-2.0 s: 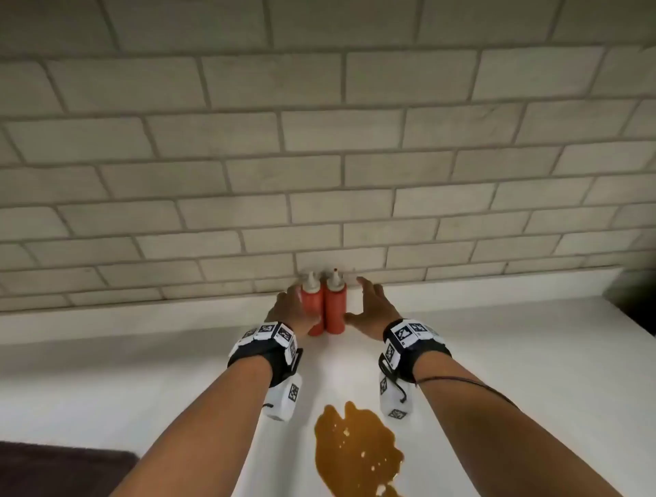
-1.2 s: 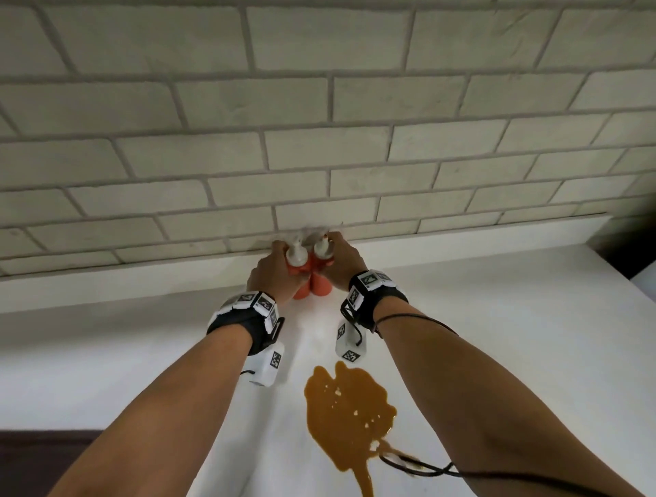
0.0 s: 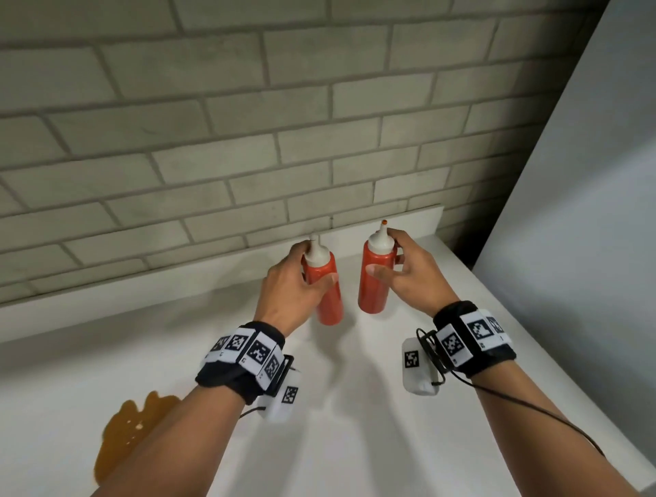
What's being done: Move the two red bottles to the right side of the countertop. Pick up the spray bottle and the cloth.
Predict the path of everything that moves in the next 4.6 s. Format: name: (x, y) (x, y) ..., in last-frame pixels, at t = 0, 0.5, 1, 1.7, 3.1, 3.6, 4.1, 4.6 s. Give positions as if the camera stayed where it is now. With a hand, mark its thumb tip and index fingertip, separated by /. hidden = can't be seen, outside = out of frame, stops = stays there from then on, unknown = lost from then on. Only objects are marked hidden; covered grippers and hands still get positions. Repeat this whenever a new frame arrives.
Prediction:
red squeeze bottle: (325, 284) (345, 245) stops
red squeeze bottle: (376, 272) (375, 238) (369, 240) stops
left hand: (335, 276)/(315, 246) (359, 236)/(343, 214) (359, 234)/(345, 213) (355, 246)/(331, 221) unknown
right hand: (369, 267)/(378, 234) (370, 235)/(372, 211) (366, 238)/(369, 216) (374, 254)/(389, 228) unknown

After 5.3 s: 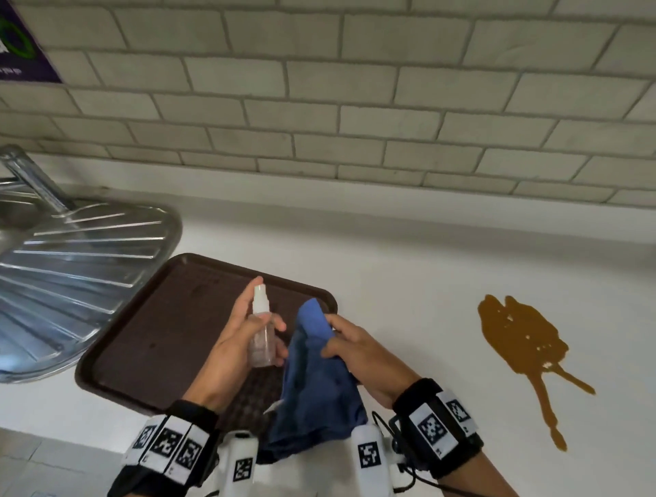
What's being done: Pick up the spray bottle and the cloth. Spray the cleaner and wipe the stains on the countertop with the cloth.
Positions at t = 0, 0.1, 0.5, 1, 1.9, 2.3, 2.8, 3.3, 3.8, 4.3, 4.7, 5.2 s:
small clear spray bottle: (262, 330) (289, 348) (420, 383) (523, 351) (536, 360) (502, 353) (477, 337) (485, 333) (483, 330) (473, 336) (458, 350) (451, 356)
blue cloth: (313, 387) (340, 394) (471, 456) outside (624, 488) (616, 443) (604, 364) (588, 333) (568, 317) (525, 306) (507, 314) (500, 325)
left hand: (269, 314)/(262, 274) (299, 331)/(290, 282) (426, 350)/(441, 322) (536, 346)/(541, 329) (552, 357)/(562, 338) (517, 348)/(519, 329) (489, 331)/(493, 314) (497, 325)/(499, 308) (493, 324)/(495, 307) (482, 331)/(486, 311) (467, 345)/(474, 324) (459, 354)/(470, 335)
right hand: (323, 352)/(311, 342) (357, 359)/(337, 334) (507, 428)/(480, 397) outside/(637, 456) (607, 483)/(604, 457) (584, 417)/(593, 406) (577, 351)/(580, 329) (576, 340)/(553, 305) (539, 313)/(539, 287) (505, 314)/(483, 291) (496, 307)/(472, 304) (475, 336)/(475, 307)

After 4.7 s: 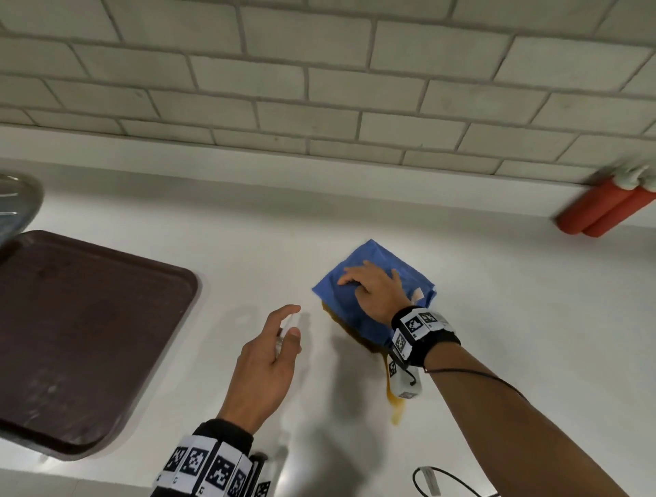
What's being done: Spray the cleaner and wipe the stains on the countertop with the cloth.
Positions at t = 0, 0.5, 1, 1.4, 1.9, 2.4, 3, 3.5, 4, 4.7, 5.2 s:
small clear spray bottle: (285, 333) (276, 341) (281, 349) (292, 349) (296, 341) (336, 353) (328, 378) (268, 376) (243, 368) (297, 381) (364, 420)
blue cloth: (373, 291) (367, 302) (367, 315) (369, 330) (377, 341) (424, 367) (449, 403) (360, 334) (353, 349) (371, 403) (453, 414)
left hand: (293, 329)/(302, 306) (284, 338)/(297, 318) (290, 347)/(302, 328) (296, 345)/(310, 329) (303, 338)/(317, 321) (343, 349)/(355, 333) (333, 378)/(343, 354) (272, 372)/(283, 349) (249, 366)/(263, 346) (304, 379)/(318, 357) (373, 419)/(385, 396)
right hand: (361, 285)/(340, 281) (338, 315)/(347, 284) (336, 331)/(345, 298) (338, 349)/(345, 313) (348, 361)/(356, 323) (392, 386)/(400, 346) (415, 435)/(419, 391) (328, 355)/(338, 317) (323, 372)/(333, 335) (337, 442)/(344, 392) (417, 447)/(422, 398)

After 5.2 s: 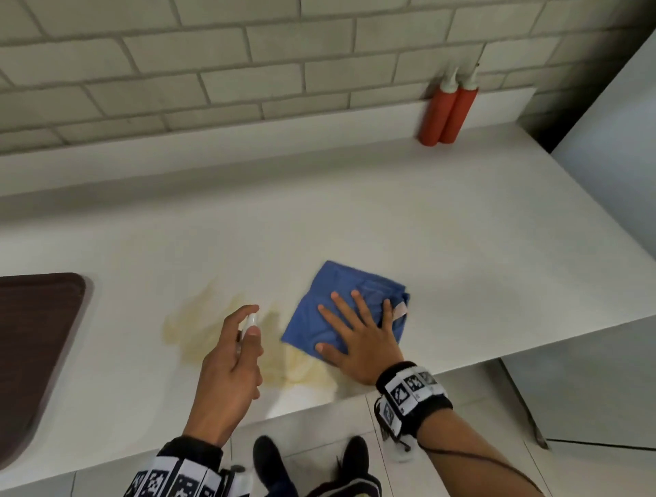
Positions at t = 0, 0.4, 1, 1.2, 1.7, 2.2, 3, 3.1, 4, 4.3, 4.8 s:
small clear spray bottle: (246, 331) (276, 343) (278, 347) (280, 345) (221, 360) (129, 360) (142, 352) (150, 353) (255, 399) (228, 396) (212, 385)
blue cloth: (345, 313) (364, 313) (392, 314) (392, 316) (392, 341) (224, 301) (220, 348) (237, 361) (380, 350) (388, 353) (388, 357)
left hand: (254, 329)/(262, 307) (282, 340)/(292, 319) (283, 343)/(293, 321) (286, 343)/(294, 319) (227, 358)/(234, 333) (134, 356)/(142, 332) (147, 350)/(157, 327) (156, 351)/(166, 329) (260, 397)/(270, 371) (235, 395)/(246, 369) (218, 384)/(234, 363)
right hand: (318, 347)/(321, 310) (344, 324)/(338, 324) (439, 296)/(432, 292) (393, 296)/(395, 279) (373, 340)/(381, 322) (203, 302)/(211, 272) (202, 355)/(211, 323) (222, 371)/(226, 337) (380, 348)/(370, 310) (417, 380)/(382, 322) (383, 369)/(375, 330)

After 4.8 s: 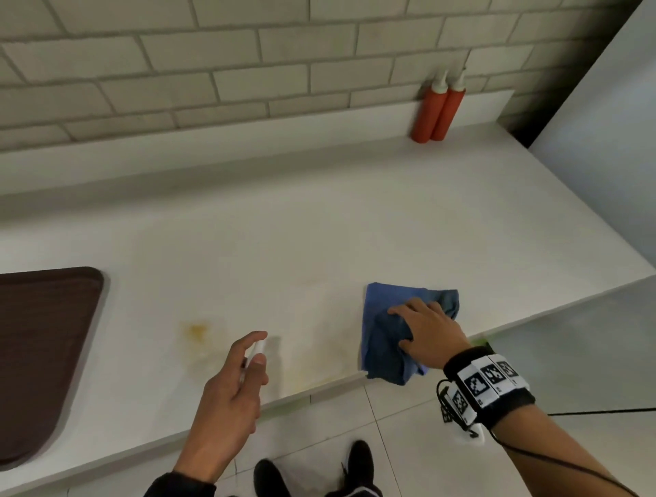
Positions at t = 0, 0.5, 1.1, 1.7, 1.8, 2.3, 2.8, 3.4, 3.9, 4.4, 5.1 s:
small clear spray bottle: (254, 356) (237, 366) (168, 388) (124, 401) (120, 401) (106, 404) (150, 397) (202, 335) (257, 315) (306, 249) (256, 192)
blue cloth: (404, 330) (410, 326) (271, 346) (222, 355) (230, 344) (219, 352) (316, 355) (397, 325) (411, 328) (411, 327) (397, 305)
left hand: (259, 355)/(272, 334) (243, 363)/(254, 341) (174, 384)/(184, 359) (131, 396)/(140, 370) (128, 396)/(138, 372) (118, 395)/(128, 371) (160, 393)/(170, 368) (206, 332)/(211, 312) (261, 307)/(265, 300) (311, 243)/(311, 232) (258, 188)/(257, 185)
right hand: (400, 340)/(390, 307) (370, 329)/(384, 302) (230, 375)/(235, 339) (183, 383)/(190, 332) (194, 369)/(201, 320) (173, 382)/(188, 338) (286, 382)/(293, 339) (366, 331)/(376, 296) (376, 341)/(386, 310) (376, 336)/(384, 309) (360, 301)/(371, 273)

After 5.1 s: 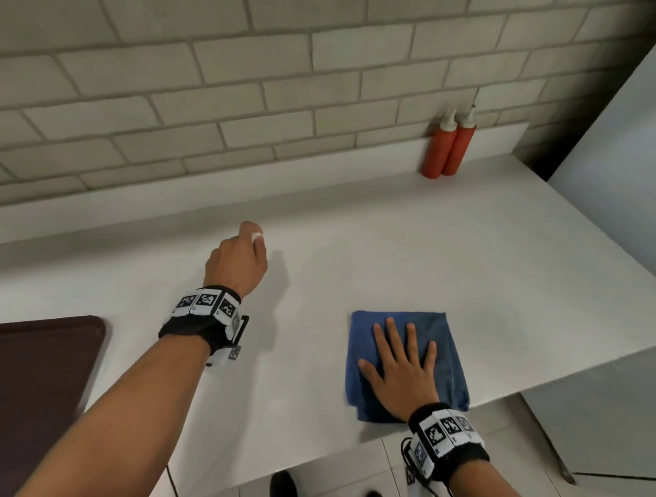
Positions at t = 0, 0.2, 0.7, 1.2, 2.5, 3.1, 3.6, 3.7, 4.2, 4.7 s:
small clear spray bottle: (256, 243) (180, 258) (85, 332) (78, 359) (158, 319) (85, 310) (104, 286) (134, 273) (258, 219) (296, 228)
blue cloth: (405, 364) (370, 314) (238, 386) (207, 329) (314, 261) (209, 272) (242, 278) (242, 311) (343, 349) (438, 303)
left hand: (258, 239)/(258, 235) (182, 255)/(188, 248) (95, 326)/(107, 307) (89, 353)/(100, 329) (171, 315)/(168, 290) (93, 305)/(92, 282) (110, 283)/(107, 266) (130, 256)/(131, 241) (260, 218)/(261, 216) (303, 224)/(305, 214)
right hand: (364, 359)/(378, 324) (331, 310)/(349, 283) (201, 413)/(207, 375) (165, 356)/(176, 317) (279, 273)/(283, 247) (168, 294)/(177, 266) (206, 294)/(215, 265) (203, 332)/(211, 298) (310, 367)/(318, 336) (402, 300)/(411, 274)

